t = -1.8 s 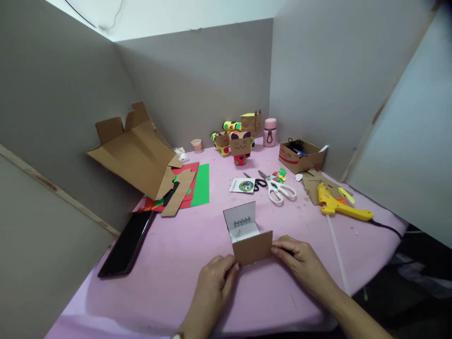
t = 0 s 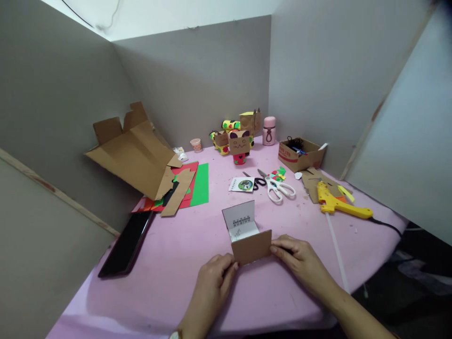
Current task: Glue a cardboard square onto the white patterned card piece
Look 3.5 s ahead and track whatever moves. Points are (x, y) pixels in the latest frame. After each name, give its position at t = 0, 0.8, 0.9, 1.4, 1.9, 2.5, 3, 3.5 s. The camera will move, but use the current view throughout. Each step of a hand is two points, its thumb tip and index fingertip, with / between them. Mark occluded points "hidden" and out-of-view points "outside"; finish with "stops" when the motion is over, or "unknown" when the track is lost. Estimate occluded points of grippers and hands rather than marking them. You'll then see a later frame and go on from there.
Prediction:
left hand: (236, 264)/(238, 276) (236, 265)/(237, 274) (236, 264)/(238, 273) (241, 269)/(244, 262) (236, 265)/(237, 277) stops

